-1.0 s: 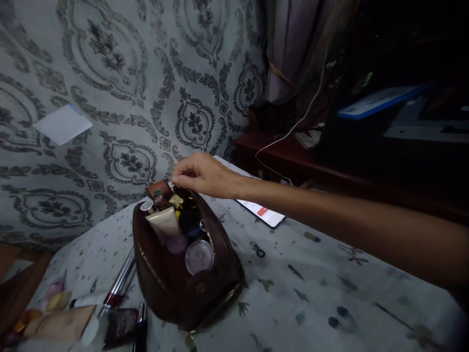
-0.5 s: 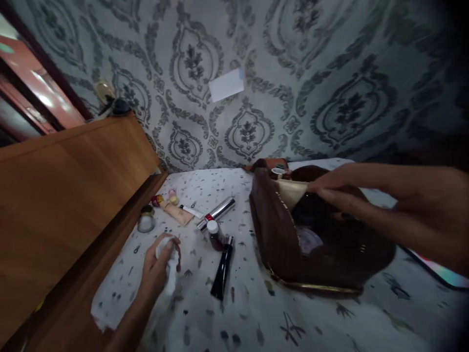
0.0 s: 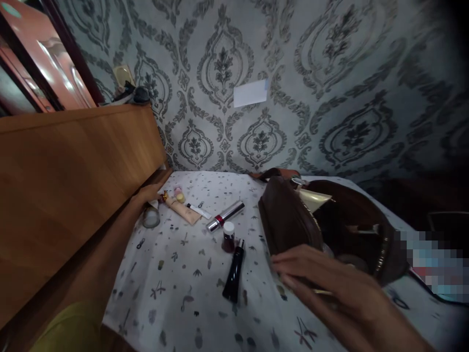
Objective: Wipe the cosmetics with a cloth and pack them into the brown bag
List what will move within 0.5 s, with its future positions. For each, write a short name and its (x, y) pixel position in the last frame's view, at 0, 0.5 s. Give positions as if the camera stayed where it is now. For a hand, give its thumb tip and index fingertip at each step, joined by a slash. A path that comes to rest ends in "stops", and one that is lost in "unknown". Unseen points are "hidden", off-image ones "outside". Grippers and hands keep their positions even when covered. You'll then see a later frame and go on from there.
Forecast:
white cloth: (153, 203) (150, 185)
small jar with orange lid: (163, 197) (156, 188)
right hand: (284, 279)/(273, 277) (241, 284)/(234, 291)

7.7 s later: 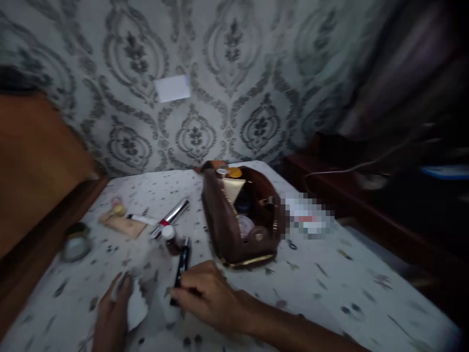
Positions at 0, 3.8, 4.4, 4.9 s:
white cloth: (135, 305) hidden (187, 292) (169, 275)
green jar with dark green lid: (77, 233) (177, 290) (193, 263) (181, 273)
right hand: (169, 294)/(196, 303) (174, 320)/(183, 266) (191, 275)/(194, 246) (185, 298)/(190, 254)

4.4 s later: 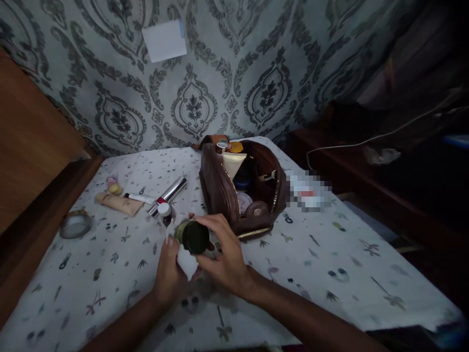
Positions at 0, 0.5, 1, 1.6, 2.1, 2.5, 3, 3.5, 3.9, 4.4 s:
white cloth: (186, 261) (169, 247) (176, 256) (174, 260) (180, 261) (174, 248) (161, 256) (156, 268) (152, 280) (178, 279)
green jar with dark green lid: (193, 236) (185, 244) (189, 251) (184, 244) (190, 244) (182, 234) (190, 222) (185, 229) (171, 253) (188, 261)
black cosmetic tube: hidden hidden hidden (190, 221) (190, 221) (190, 221) (190, 221) (162, 248) (152, 253) (136, 261)
left hand: (190, 246)/(193, 231) (180, 246)/(180, 230) (187, 261)/(184, 234) (179, 254)/(182, 226) (189, 255)/(188, 232) (188, 248)/(185, 222) (168, 227)/(168, 239) (146, 259)/(149, 250) (149, 243)/(157, 242) (194, 275)/(190, 240)
right hand: (189, 247)/(192, 220) (184, 267)/(187, 228) (188, 274)/(190, 228) (185, 264)/(188, 232) (195, 237)/(189, 236) (184, 243)/(183, 221) (193, 237)/(196, 205) (188, 245)/(192, 213) (174, 262)/(178, 232) (189, 269)/(187, 242)

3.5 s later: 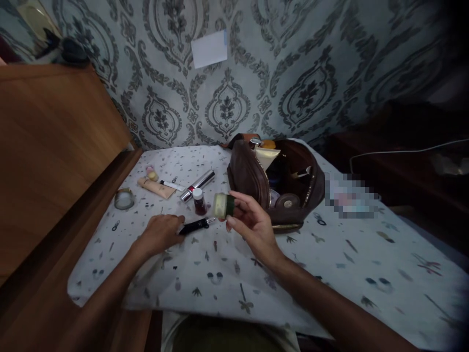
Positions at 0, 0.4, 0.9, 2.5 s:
white cloth: (197, 234) (195, 240) (216, 245) (204, 211)
green jar with dark green lid: (224, 205) (209, 224) (224, 232) (222, 230)
black cosmetic tube: (194, 226) (188, 227) (177, 229) (177, 229)
left hand: (180, 233)/(182, 227) (195, 211)/(198, 214) (227, 246)/(227, 215) (208, 214)/(209, 194)
right hand: (226, 217)/(229, 194) (210, 233)/(213, 211) (228, 235)/(222, 219) (246, 250)/(225, 213)

